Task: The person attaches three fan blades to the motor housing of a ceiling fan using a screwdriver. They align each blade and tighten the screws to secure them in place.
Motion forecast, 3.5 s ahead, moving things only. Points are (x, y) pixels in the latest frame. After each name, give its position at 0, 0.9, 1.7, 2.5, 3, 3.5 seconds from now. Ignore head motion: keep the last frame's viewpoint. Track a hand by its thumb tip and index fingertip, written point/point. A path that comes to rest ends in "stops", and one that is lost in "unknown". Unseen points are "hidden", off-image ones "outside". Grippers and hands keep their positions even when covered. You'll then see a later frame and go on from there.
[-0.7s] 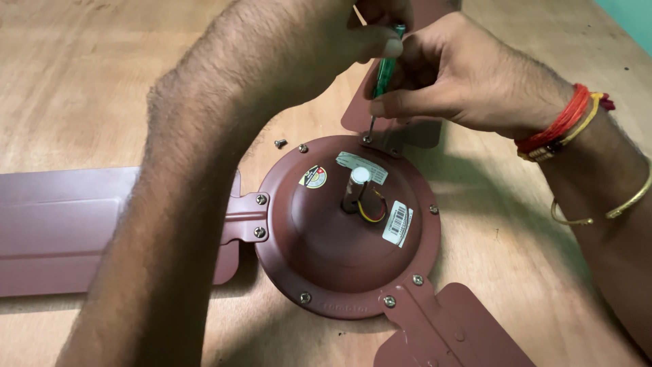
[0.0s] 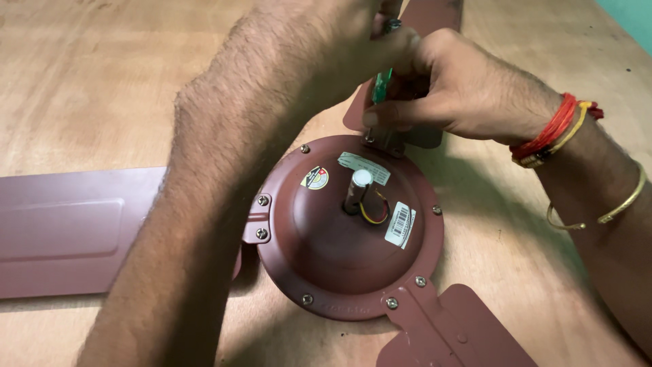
green-handled screwdriver: (382, 84) (381, 80) (383, 79) (390, 77) (383, 80) (326, 11)
left hand: (397, 43)/(374, 26) (399, 42)/(398, 29) (398, 47)/(394, 33) (410, 50)/(405, 24) (414, 42)/(369, 32) outside
right hand: (372, 121)/(365, 116) (375, 123)/(384, 114) (372, 126)/(383, 113) (373, 131)/(383, 121) (365, 143)/(388, 133) (368, 140)/(379, 136)

